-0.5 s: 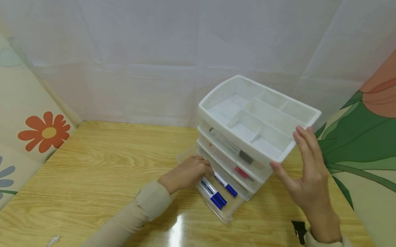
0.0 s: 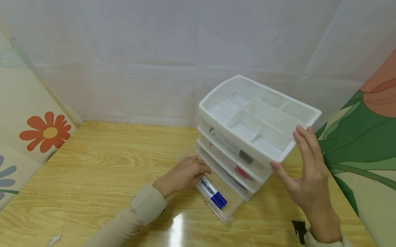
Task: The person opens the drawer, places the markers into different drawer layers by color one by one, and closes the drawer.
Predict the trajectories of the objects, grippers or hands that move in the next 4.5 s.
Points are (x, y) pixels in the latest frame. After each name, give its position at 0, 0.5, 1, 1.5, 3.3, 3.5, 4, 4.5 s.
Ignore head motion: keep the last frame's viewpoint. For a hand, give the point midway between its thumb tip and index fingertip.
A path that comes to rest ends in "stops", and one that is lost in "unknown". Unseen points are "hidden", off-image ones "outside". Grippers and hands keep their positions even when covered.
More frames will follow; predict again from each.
clear plastic drawer: (212, 187) (212, 187) (212, 187) (212, 187) (212, 183) (214, 183) (215, 181) (218, 177)
left hand: (211, 176) (206, 178) (201, 179) (197, 186) (201, 193) (202, 192) (209, 189) (215, 185)

